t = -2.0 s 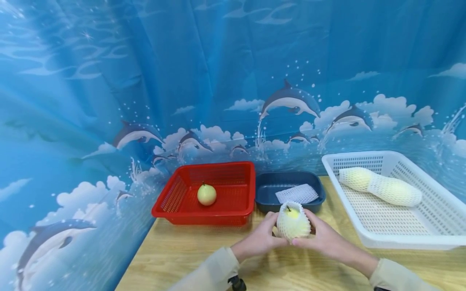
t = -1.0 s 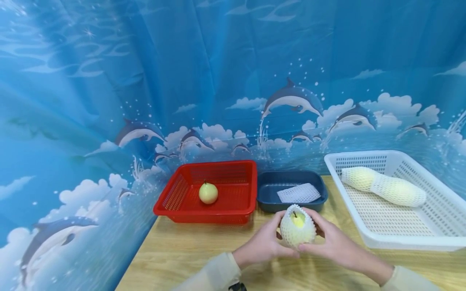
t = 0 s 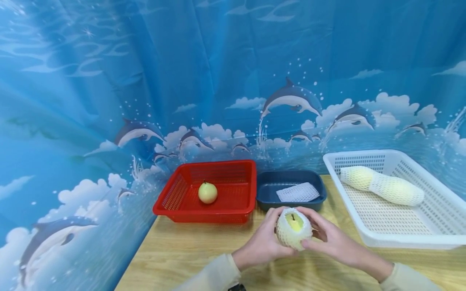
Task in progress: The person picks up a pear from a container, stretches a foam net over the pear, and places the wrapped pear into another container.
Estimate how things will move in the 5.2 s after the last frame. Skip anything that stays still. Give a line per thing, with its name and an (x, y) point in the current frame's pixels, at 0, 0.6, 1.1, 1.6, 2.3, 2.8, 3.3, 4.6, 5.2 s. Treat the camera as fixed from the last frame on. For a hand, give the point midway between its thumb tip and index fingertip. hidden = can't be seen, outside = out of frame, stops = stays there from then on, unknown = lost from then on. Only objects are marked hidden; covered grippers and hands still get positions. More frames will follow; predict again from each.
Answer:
pear in white foam net: (294, 229) (290, 225) (290, 230) (293, 226) (288, 220) (289, 221) (291, 220) (286, 222) (288, 224)
left hand: (296, 231) (294, 228) (291, 232) (287, 224) stops

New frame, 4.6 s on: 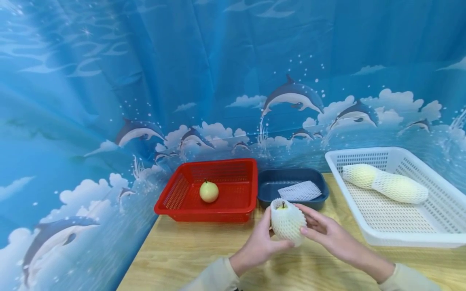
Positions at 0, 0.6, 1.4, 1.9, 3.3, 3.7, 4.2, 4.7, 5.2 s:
pear in white foam net: (288, 221) (289, 223) (293, 218) (290, 219) (293, 223) (294, 224) (298, 224) (313, 220) (340, 197)
left hand: (289, 222) (290, 221) (289, 217) (291, 217) (289, 223) (294, 225) (296, 226) (312, 221) (324, 234)
right hand: (297, 216) (296, 217) (297, 215) (298, 216) (298, 219) (297, 222) (299, 221) (309, 215) (336, 191)

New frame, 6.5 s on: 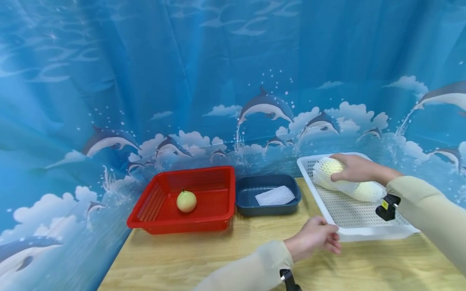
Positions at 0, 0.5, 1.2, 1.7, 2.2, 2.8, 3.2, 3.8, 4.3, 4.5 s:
pear in white foam net: (329, 174) (324, 176) (320, 184) (328, 191) stops
left hand: (337, 228) (339, 227) (339, 226) (339, 226) (340, 226) (339, 225) (338, 223) (316, 235) (272, 228) (251, 222)
right hand: (328, 168) (325, 174) (320, 185) (319, 190) (321, 187) (314, 190) (312, 202) (304, 211) (300, 222) (300, 226)

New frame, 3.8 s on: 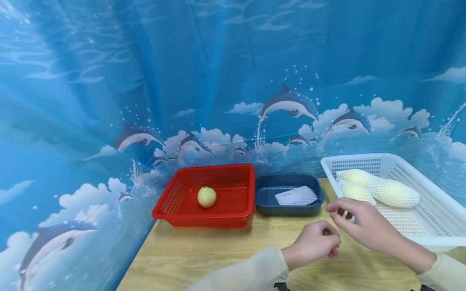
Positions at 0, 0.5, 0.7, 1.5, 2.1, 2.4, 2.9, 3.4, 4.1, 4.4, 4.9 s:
left hand: (340, 240) (292, 230) (270, 222) (183, 203) (159, 211) stops
right hand: (327, 214) (322, 225) (322, 229) (315, 233) (310, 229) (295, 217) (248, 200) (220, 186) (198, 184) (195, 187) (199, 197)

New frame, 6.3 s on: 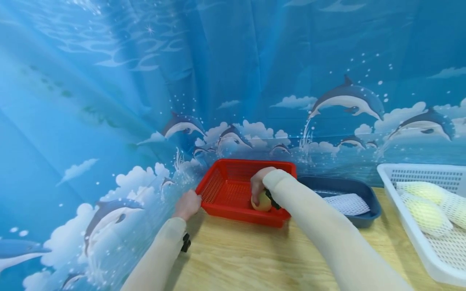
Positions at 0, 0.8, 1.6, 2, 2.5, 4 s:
bare yellow pear: (261, 200) (268, 192) (303, 212) (323, 228) (337, 247) (336, 256)
left hand: (199, 201) (199, 202) (198, 203) (198, 202) (198, 202) (233, 183)
right hand: (256, 201) (259, 193) (297, 212) (320, 231) (332, 249) (334, 251)

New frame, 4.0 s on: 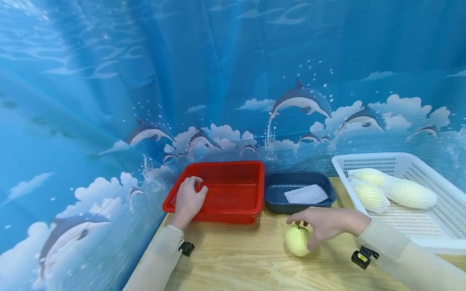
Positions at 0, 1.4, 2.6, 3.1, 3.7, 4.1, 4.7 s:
empty white foam net: (306, 195) (306, 195) (306, 195) (300, 194) (296, 181) (292, 199) (309, 229)
left hand: (204, 185) (283, 212) (279, 220) (278, 221) (277, 215) (281, 202) (303, 220)
right hand: (297, 237) (314, 216) (301, 190) (305, 193) (301, 178) (295, 189) (298, 213)

